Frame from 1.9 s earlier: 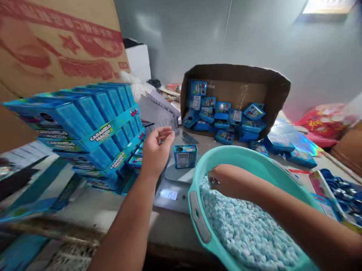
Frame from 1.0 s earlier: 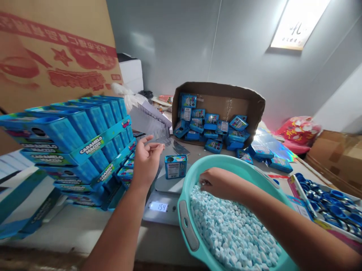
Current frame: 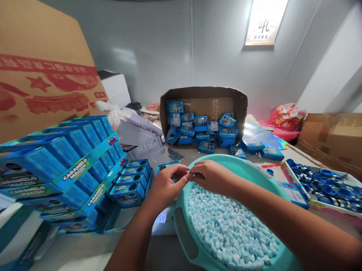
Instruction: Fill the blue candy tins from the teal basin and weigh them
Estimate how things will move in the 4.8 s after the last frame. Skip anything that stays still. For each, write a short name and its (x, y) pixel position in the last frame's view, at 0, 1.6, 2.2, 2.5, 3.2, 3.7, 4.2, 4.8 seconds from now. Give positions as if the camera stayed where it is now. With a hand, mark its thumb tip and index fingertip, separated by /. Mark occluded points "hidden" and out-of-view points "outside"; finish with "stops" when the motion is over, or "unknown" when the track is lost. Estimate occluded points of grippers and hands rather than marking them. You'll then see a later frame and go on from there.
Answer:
left hand: (192, 174)/(191, 173) (170, 166)/(171, 159) (162, 166)/(164, 165) (163, 165)/(164, 163) (154, 157)/(153, 153) (164, 162)/(158, 155) (155, 156)/(155, 153) (168, 175)/(169, 159)

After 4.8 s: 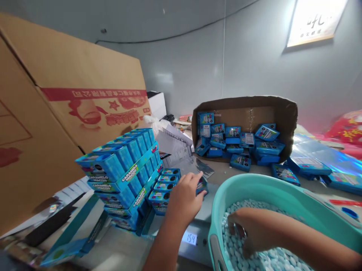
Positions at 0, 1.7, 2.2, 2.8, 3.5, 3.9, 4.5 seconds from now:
blue candy tin: (201, 184) hidden hidden hidden (165, 204) stops
blue candy tin: (284, 175) (284, 175) (280, 169) (259, 214) (240, 190) (244, 192) (246, 196)
right hand: (256, 263)/(232, 239) (264, 226)/(259, 223) (279, 166)/(286, 166) (288, 227)/(267, 188) (261, 262)/(243, 231) (237, 231)/(231, 213) (246, 221)/(235, 257)

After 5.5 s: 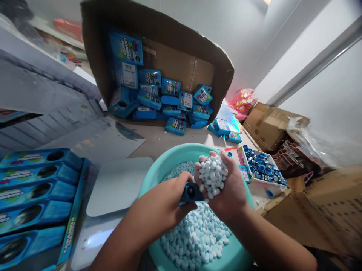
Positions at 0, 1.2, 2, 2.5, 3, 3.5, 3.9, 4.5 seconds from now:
blue candy tin: (192, 192) (186, 199) (191, 204) (194, 194) (195, 190) (197, 190) (200, 180) (196, 192)
left hand: (196, 205)/(194, 189) (197, 208)/(202, 179) (198, 210)/(205, 198) (199, 206)/(200, 196) (196, 199)/(196, 188) (198, 199)/(199, 190) (197, 188)/(193, 177) (193, 201)/(200, 193)
right hand: (218, 152)/(212, 155) (214, 163)/(211, 172) (215, 165)/(203, 189) (232, 174)/(199, 186) (205, 186)/(197, 187) (204, 187)/(196, 188) (213, 177)/(207, 177) (200, 197)/(196, 195)

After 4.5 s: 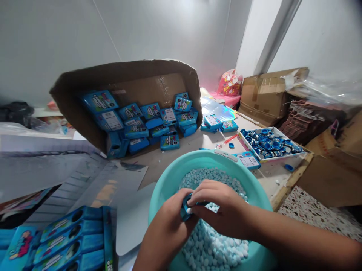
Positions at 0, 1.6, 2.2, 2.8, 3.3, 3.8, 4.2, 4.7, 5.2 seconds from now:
blue candy tin: (188, 206) (186, 193) (193, 210) (202, 216) (197, 209) (197, 210) (196, 208) (184, 193) (189, 200)
left hand: (195, 212)/(200, 202) (189, 199)/(187, 190) (203, 218)/(205, 202) (210, 223)/(209, 202) (208, 219)/(206, 193) (206, 220)/(206, 197) (204, 216)/(205, 198) (192, 198)/(185, 188) (195, 206)/(194, 194)
right hand: (193, 210)/(188, 210) (213, 247)/(202, 244) (194, 216)/(187, 207) (184, 194)/(180, 184) (186, 187)/(185, 180) (192, 183)/(192, 188) (192, 188)/(179, 201) (200, 187)/(196, 193) (196, 201)/(194, 204)

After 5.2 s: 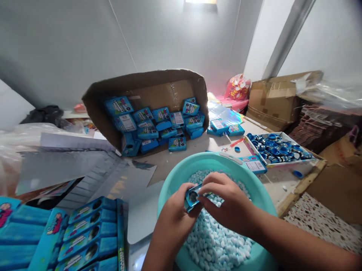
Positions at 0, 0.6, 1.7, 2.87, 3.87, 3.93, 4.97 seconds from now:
blue candy tin: (194, 196) (193, 200) (180, 184) (183, 184) (192, 204) (193, 203) (189, 203)
left hand: (200, 202)/(199, 191) (206, 203)/(203, 194) (189, 187)/(177, 177) (190, 189)/(183, 179) (200, 210)/(205, 188) (200, 210)/(205, 189) (199, 203)/(199, 193)
right hand: (201, 197)/(199, 199) (199, 199)/(191, 197) (218, 257)/(194, 226) (183, 230)/(189, 245) (193, 165)/(192, 176) (193, 165)/(192, 175) (185, 187)/(188, 206)

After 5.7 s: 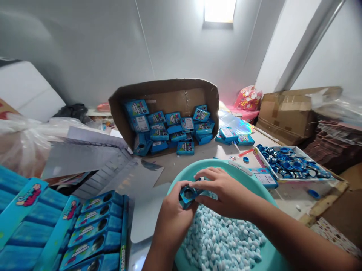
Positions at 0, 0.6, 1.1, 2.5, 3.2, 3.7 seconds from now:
blue candy tin: (191, 194) (182, 191) (146, 216) (143, 219) (164, 201) (166, 199)
left hand: (198, 196)/(193, 185) (191, 190)/(178, 180) (151, 208)/(140, 194) (137, 230)/(137, 214) (165, 215)/(180, 215) (166, 211)/(180, 206)
right hand: (197, 199)/(189, 189) (205, 180)/(203, 181) unknown

